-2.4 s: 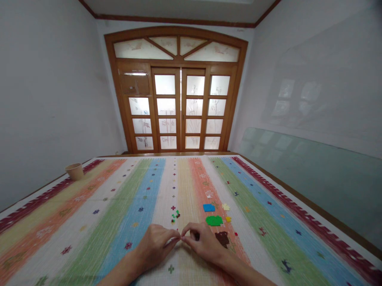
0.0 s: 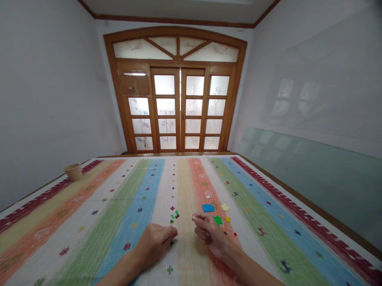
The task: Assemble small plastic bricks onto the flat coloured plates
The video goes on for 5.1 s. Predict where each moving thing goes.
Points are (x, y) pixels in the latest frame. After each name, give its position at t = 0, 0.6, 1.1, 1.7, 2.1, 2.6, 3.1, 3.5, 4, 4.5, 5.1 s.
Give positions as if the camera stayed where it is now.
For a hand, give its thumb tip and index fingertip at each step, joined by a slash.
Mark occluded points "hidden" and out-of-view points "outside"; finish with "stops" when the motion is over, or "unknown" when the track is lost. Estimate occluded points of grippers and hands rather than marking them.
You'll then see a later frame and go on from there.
tiny cream plastic brick: (193, 218) (198, 214) (203, 207) (223, 195) (228, 198) (231, 208) (230, 209) (230, 209) hidden hidden hidden
left hand: (173, 232)/(174, 239) (173, 232)/(175, 238) (173, 233)/(175, 237) (173, 233)/(175, 238) (174, 233)/(175, 237) (174, 234)/(176, 238) (174, 233)/(175, 238) (173, 233)/(175, 237) (169, 226)/(171, 228) (169, 224)/(171, 223) (170, 224)/(173, 220)
right hand: (194, 219)/(196, 221) (198, 215)/(200, 218) (204, 209)/(205, 211) (222, 195)/(222, 197) (228, 198)/(228, 200) (234, 209)/(230, 211) (233, 209)/(230, 211) (233, 209)/(230, 212) (224, 204)/(223, 207) (209, 206)/(209, 210) (196, 224)/(193, 226)

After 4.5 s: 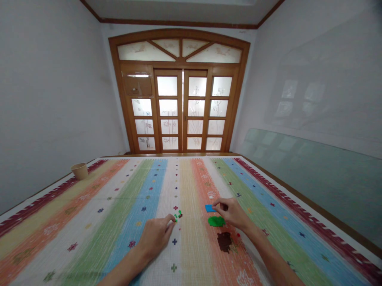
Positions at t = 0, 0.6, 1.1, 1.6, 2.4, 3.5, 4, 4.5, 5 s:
tiny green plastic brick: (176, 220) (176, 220) (176, 222) (176, 224) (179, 229) (182, 234) (183, 234) (185, 232) (187, 223)
left hand: (172, 224)/(174, 223) (174, 224)/(176, 220) (173, 225)/(176, 225) (173, 226)/(175, 225) (176, 231)/(178, 228) (182, 236)/(181, 234) (181, 235)/(180, 237) stops
right hand: (212, 207)/(212, 210) (199, 224)/(196, 226) (194, 230)/(190, 230) (193, 235)/(187, 235) (191, 237)/(185, 236) (185, 235)/(183, 236) (185, 237)/(182, 237) (186, 233)/(184, 234) (188, 223)/(187, 226)

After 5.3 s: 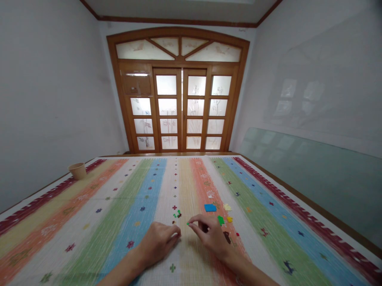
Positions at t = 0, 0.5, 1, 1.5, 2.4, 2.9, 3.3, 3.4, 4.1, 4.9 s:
tiny green plastic brick: (188, 223) (191, 221) (207, 210) (209, 213) (210, 228) (211, 229) (209, 229) (209, 229) (209, 226) (209, 226)
left hand: (177, 233)/(178, 237) (178, 233)/(179, 237) (179, 234)/(179, 236) (178, 234)/(179, 236) (178, 234)/(179, 236) (177, 234)/(179, 237) (178, 234)/(179, 237) (178, 235)/(178, 238) (178, 234)/(178, 237) (171, 223)/(172, 223)
right hand: (190, 224)/(188, 226) (193, 221)/(191, 223) (208, 209)/(208, 212) (211, 214)/(210, 217) (215, 232)/(212, 234) (214, 231)/(212, 232) (214, 232)/(210, 232) (214, 232)/(210, 232) (215, 228)/(210, 229) (215, 227)/(210, 227)

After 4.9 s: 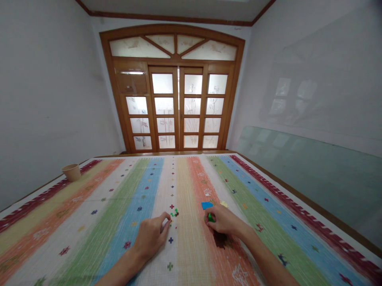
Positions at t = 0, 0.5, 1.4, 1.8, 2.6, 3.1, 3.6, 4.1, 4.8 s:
tiny green plastic brick: (172, 214) (172, 214) (172, 214) (172, 214) (172, 215) (176, 223) (181, 229) (181, 229) (185, 221)
left hand: (168, 222)/(170, 223) (166, 219)/(167, 218) (165, 220)/(168, 219) (166, 221)/(168, 221) (169, 218)/(170, 218) (174, 225)/(176, 223) (176, 232)/(179, 231) (177, 231)/(178, 228) (169, 222)/(172, 222)
right hand: (212, 224)/(207, 225) (211, 223)/(206, 224) (209, 219)/(205, 220) (209, 219)/(205, 219) (201, 221)/(197, 222) (187, 228)/(185, 227) (182, 231)/(181, 232) (184, 230)/(183, 231) (188, 224)/(187, 225)

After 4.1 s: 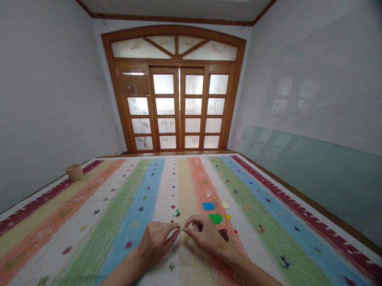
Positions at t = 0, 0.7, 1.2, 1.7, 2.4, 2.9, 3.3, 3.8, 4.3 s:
tiny green plastic brick: (182, 230) (187, 222) (190, 221) (192, 218) (200, 209) (207, 200) (207, 206) (209, 210) (210, 211)
left hand: (178, 231)/(180, 229) (171, 223)/(173, 222) (170, 225)/(173, 225) stops
right hand: (186, 230)/(184, 231) (189, 224)/(188, 225) (195, 223)/(191, 224) (197, 220)/(193, 222) (202, 209)/(201, 212) (209, 201)/(208, 204) (208, 207)/(207, 209) (211, 211)/(210, 211) (214, 212)/(210, 212)

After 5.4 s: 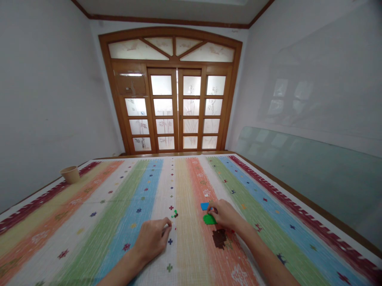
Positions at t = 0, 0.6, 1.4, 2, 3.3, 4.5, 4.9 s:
tiny green plastic brick: hidden hidden (171, 225) (178, 230) (180, 235) (189, 218) (192, 213)
left hand: (168, 227)/(170, 228) (166, 228)/(170, 227) (169, 226)/(171, 226) (176, 232)/(177, 231) (177, 237)/(177, 237) (168, 221)/(168, 223) (168, 222)/(168, 223)
right hand: (212, 212)/(207, 214) (208, 211)/(205, 211) (204, 212)/(201, 212) (184, 231)/(182, 231) (181, 237)/(178, 238) (190, 219)/(187, 222) (193, 213)/(191, 217)

